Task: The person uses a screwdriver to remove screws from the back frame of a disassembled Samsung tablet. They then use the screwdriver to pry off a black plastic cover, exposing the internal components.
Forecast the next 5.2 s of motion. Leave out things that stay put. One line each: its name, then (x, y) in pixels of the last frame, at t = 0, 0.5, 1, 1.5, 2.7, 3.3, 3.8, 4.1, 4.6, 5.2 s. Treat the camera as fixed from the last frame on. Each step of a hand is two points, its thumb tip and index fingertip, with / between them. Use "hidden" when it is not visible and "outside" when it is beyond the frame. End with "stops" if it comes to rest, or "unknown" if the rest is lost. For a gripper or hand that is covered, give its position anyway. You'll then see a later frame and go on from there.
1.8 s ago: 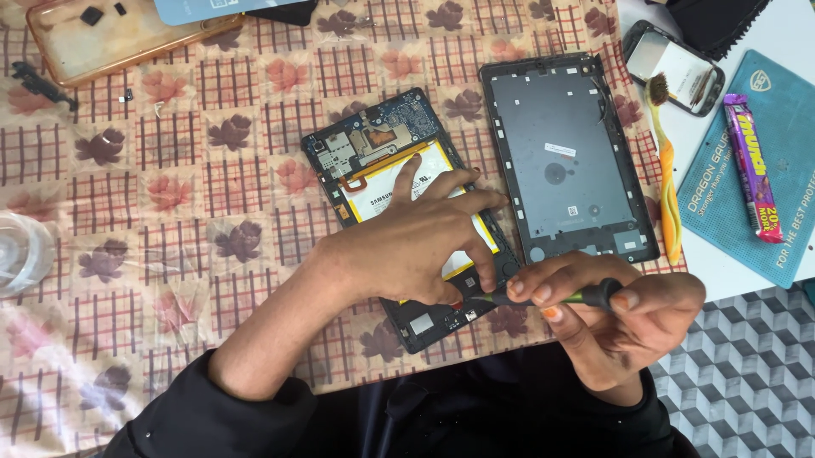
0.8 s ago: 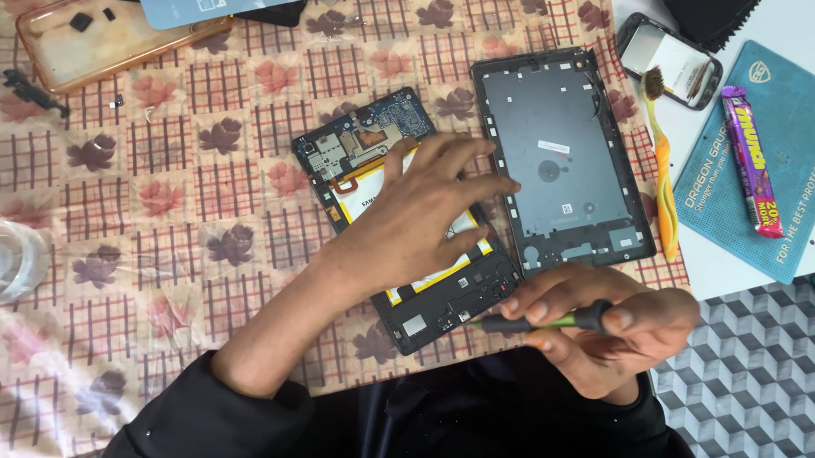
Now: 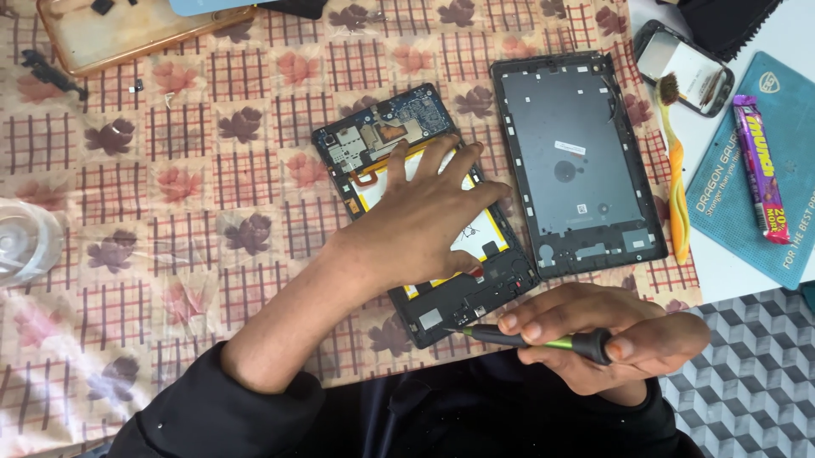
black and green screwdriver: (535, 338) (542, 321) (460, 299) (453, 296) (451, 306) (446, 307) (434, 308) (449, 304) (454, 299) (477, 294)
left hand: (473, 279)/(505, 190) (455, 283)/(496, 183) (394, 271)/(449, 149) (393, 271)/(444, 148) (392, 270)/(442, 149) (391, 271)/(442, 151) (392, 270)/(445, 147) (394, 269)/(442, 147) (392, 272)/(443, 149) (413, 246)/(438, 188)
right hand: (523, 354)/(611, 330) (540, 340)/(617, 303) (450, 316)/(498, 288) (444, 310)/(492, 281) (440, 325)/(488, 301) (438, 325)/(479, 304) (418, 325)/(472, 297) (444, 319)/(494, 285) (456, 317)/(497, 285) (476, 307)/(545, 275)

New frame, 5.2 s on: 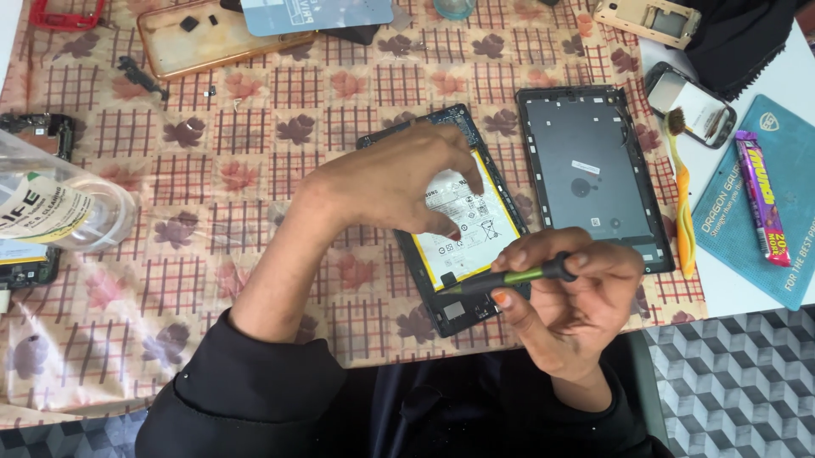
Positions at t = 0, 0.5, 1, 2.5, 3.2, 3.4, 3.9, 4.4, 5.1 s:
black and green screwdriver: (507, 280) (491, 281) (503, 278) (501, 283) (487, 286) (487, 285) (466, 299) (476, 288) (487, 289)
left hand: (445, 241)/(470, 191) (442, 242)/(450, 204) (430, 254)/(436, 232) (423, 315)/(420, 293) (420, 319)/(419, 293) (420, 320)/(420, 293) (419, 319)/(419, 296) (420, 320)/(422, 295) (420, 312)/(421, 294)
right hand: (504, 294)/(570, 261) (487, 297)/(542, 263) (505, 296)/(568, 262) (492, 299)/(547, 265) (479, 301)/(533, 267) (476, 299)/(530, 265) (451, 315)/(483, 287) (445, 307)/(506, 265) (486, 303)/(525, 271)

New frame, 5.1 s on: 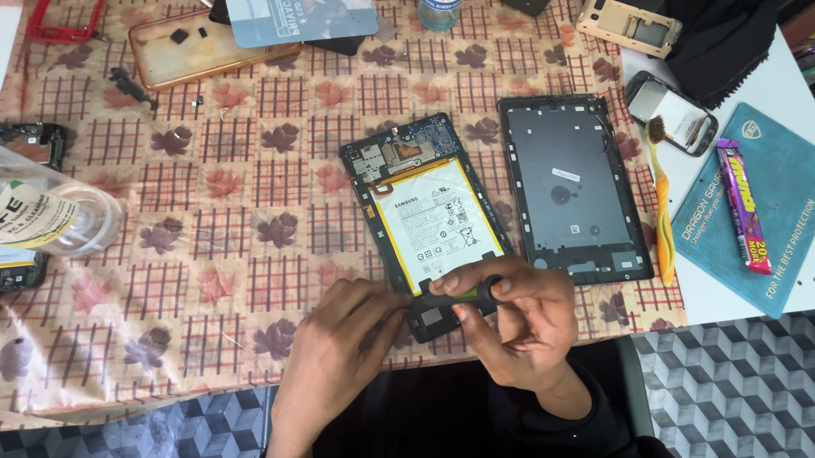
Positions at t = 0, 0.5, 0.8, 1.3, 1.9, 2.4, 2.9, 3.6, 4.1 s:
black and green screwdriver: (461, 296) (470, 291) (476, 274) (622, 296) (701, 329) (638, 311) (599, 302) (602, 298) (626, 277)
opened Samsung tablet with white battery: (430, 225) (432, 225) (429, 219) (427, 222) (427, 222) (425, 227) (423, 244) stops
left hand: (400, 318)/(400, 300) (403, 315)/(400, 306) (403, 312)/(397, 307) (461, 269)/(476, 246) (515, 273)/(511, 251) (464, 336)/(463, 301) (438, 348)/(439, 318) (433, 344)/(433, 319) (424, 343)/(432, 324)
right hand: (462, 310)/(497, 278) (467, 305)/(512, 271) (478, 283)/(529, 245) (622, 308)/(753, 322) (692, 330)/(781, 351) (635, 316)/(654, 315) (590, 306)/(681, 307) (603, 293)/(687, 312) (626, 278)/(721, 286)

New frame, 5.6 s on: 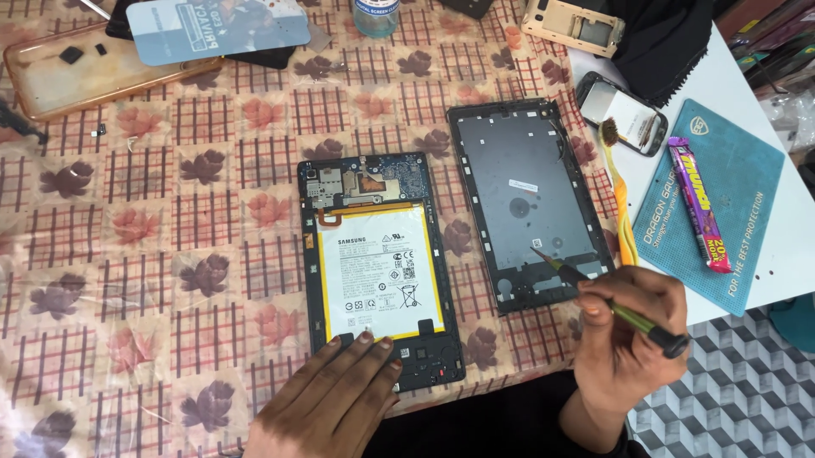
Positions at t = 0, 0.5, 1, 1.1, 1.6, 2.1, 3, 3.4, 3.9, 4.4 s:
black and green screwdriver: (609, 302) (620, 257) (657, 267) (657, 272) (664, 327) (496, 429) (472, 426) (473, 427) (468, 408) (483, 418)
small black plastic speaker cover: (407, 363) (407, 363) (407, 363) (407, 363) (407, 363) (407, 363) (407, 363) (420, 356) (391, 341) (263, 319)
left hand: (391, 396)/(387, 371) (392, 397)/(388, 371) (392, 396)/(387, 362) (385, 397)/(381, 362) (373, 398)/(394, 352) (420, 392)/(413, 349) (418, 395)/(411, 349) (386, 394)/(395, 361) (376, 398)/(355, 337) (247, 368)/(227, 343)
right hand: (586, 289)/(598, 280) (577, 246)/(605, 240) (609, 248)/(634, 251) (617, 256)/(643, 254) (628, 331)/(632, 308) (493, 444)/(497, 443) (454, 446)/(470, 441) (451, 452)/(454, 454) (454, 442)/(458, 429) (466, 435)/(466, 432)

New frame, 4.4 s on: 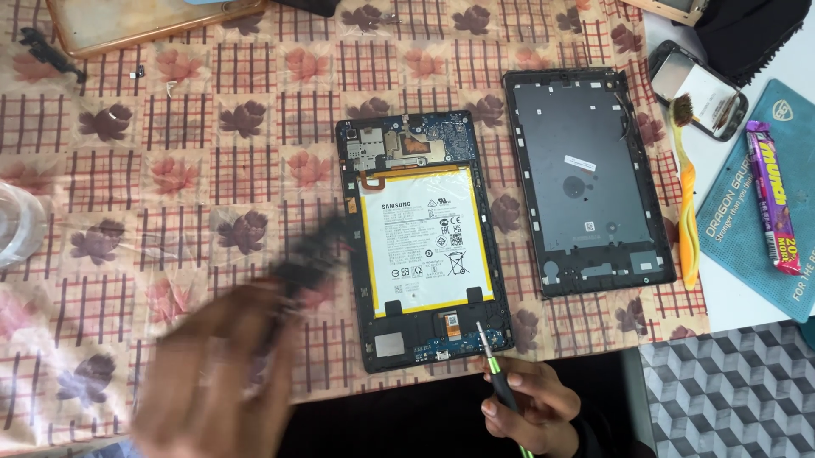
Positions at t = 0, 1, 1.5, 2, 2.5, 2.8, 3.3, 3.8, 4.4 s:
black and green screwdriver: (504, 392) (509, 397) (500, 394) (603, 389) (594, 314) (588, 318) (575, 322) (545, 325) (572, 311)
opened Samsung tablet with white battery: (422, 239) (405, 237) (360, 254) (351, 251) (358, 281) (357, 289) stops
small black plastic speaker cover: (299, 274) (205, 229) stops
left hand: (280, 321)/(263, 295) (371, 358)/(378, 354) (247, 311)/(247, 287) (364, 357)/(375, 316) (371, 364)/(384, 336) (435, 370)/(446, 336) (428, 358)/(441, 333) (452, 371)/(459, 327) (476, 378)/(472, 327)
right hand: (485, 406)/(487, 403) (491, 414)/(490, 422) (484, 394)/(493, 399) (592, 381)/(687, 380) (556, 321)/(679, 318) (551, 320)/(665, 320) (542, 331)/(646, 324) (532, 343)/(586, 322) (564, 326)/(634, 295)

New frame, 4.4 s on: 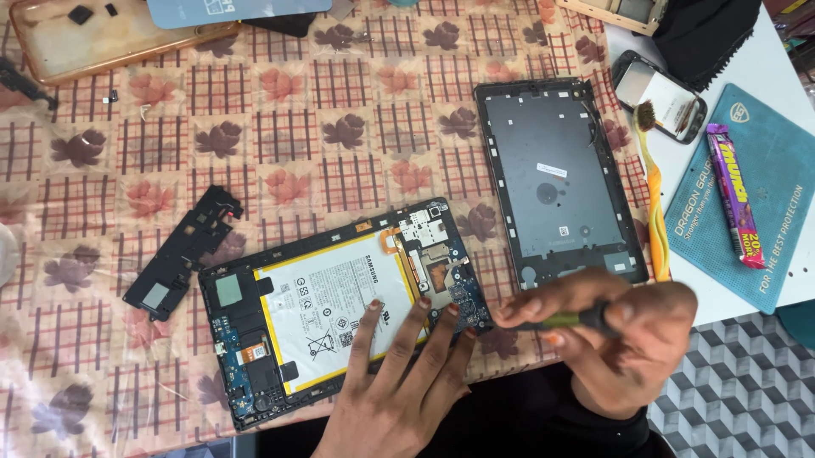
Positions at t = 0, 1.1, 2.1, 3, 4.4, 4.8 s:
black and green screwdriver: (558, 321) (556, 316) (570, 310) (689, 273) (494, 318) (482, 317)
left hand: (468, 390)/(461, 339) (458, 367)/(453, 340) (459, 344)/(475, 325) (554, 286)/(556, 260) (446, 347)/(420, 294) (445, 344)/(419, 298)
right hand: (551, 335)/(616, 303) (558, 327)/(616, 297) (574, 321)/(634, 292) (698, 296)/(806, 298) (475, 339)/(519, 311) (483, 334)/(527, 296)

